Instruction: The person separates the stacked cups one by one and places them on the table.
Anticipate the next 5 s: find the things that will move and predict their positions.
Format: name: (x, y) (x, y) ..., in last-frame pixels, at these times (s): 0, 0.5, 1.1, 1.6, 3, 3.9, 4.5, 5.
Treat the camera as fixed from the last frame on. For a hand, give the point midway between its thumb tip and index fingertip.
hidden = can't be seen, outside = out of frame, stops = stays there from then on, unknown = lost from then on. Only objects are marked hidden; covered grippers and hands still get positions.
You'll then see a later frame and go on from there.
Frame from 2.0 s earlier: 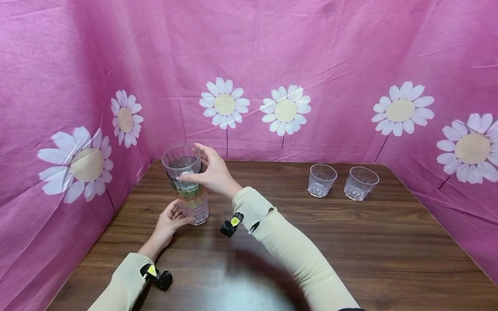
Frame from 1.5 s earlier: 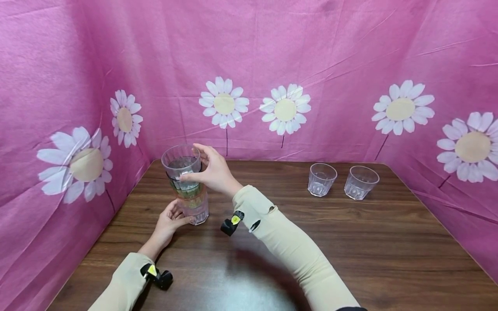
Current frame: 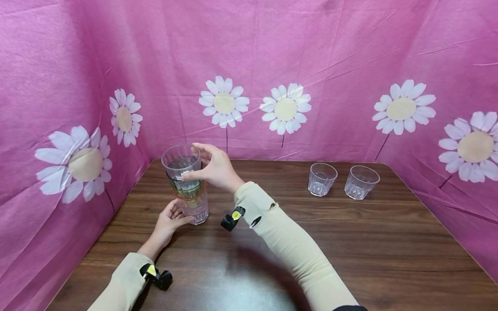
clear plastic cup: (183, 163) (185, 157) (189, 149) (197, 144) (234, 160) (253, 174) (266, 175) (275, 174)
right hand: (189, 161) (191, 153) (197, 143) (205, 137) (243, 154) (261, 169) (273, 171) (283, 170)

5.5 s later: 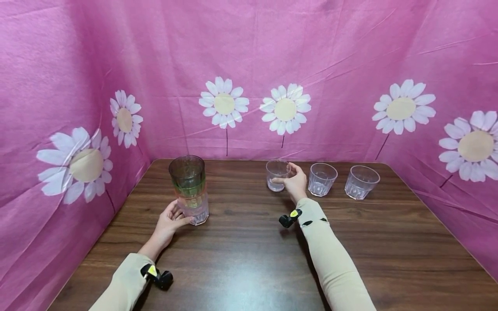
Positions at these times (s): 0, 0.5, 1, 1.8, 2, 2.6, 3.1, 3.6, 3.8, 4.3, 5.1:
right hand: (286, 173) (286, 172) (290, 167) (266, 156) (257, 156) (222, 164) (199, 166) (193, 170) stops

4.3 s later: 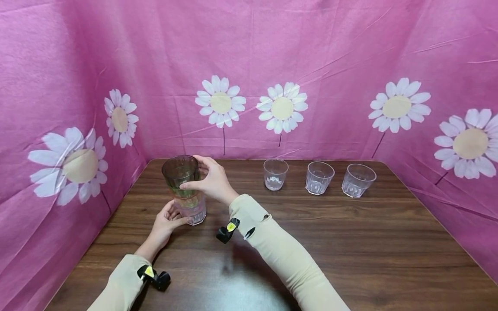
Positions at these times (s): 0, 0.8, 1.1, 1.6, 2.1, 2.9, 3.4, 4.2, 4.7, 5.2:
dark gray plastic cup: (182, 174) (182, 174) (182, 174) (182, 175) (182, 171) (186, 161) (197, 153) (220, 153) (225, 161) (230, 168)
right hand: (189, 171) (189, 173) (187, 173) (186, 175) (188, 170) (192, 157) (205, 150) (227, 149) (231, 158) (235, 166)

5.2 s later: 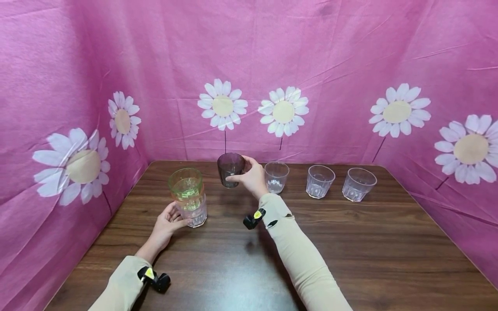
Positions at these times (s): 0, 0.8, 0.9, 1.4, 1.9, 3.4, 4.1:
dark gray plastic cup: (231, 170) (238, 176) stops
right hand: (236, 168) (244, 173) (244, 174) (244, 175) (245, 174) (195, 177) (190, 183)

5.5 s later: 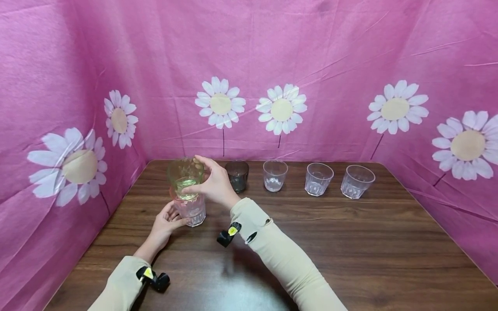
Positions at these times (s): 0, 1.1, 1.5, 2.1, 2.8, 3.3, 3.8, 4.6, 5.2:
green plastic cup: (186, 179) (217, 169) (228, 176) (246, 187) (269, 196) (285, 199) (307, 200) (343, 202) (365, 205)
right hand: (191, 174) (223, 164) (234, 171) (254, 184) (276, 192) (293, 196) (316, 196) (355, 198) (379, 201)

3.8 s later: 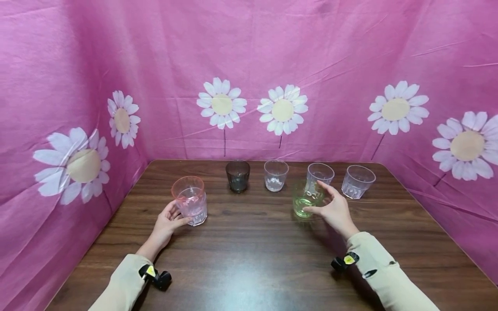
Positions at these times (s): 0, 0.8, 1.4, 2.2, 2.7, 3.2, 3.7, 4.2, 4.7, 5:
green plastic cup: (308, 200) (344, 202) (366, 205) (380, 209) stops
right hand: (317, 196) (355, 198) (380, 201) (395, 206) (396, 206) (395, 203) (378, 195) (332, 191) (293, 195) (274, 196)

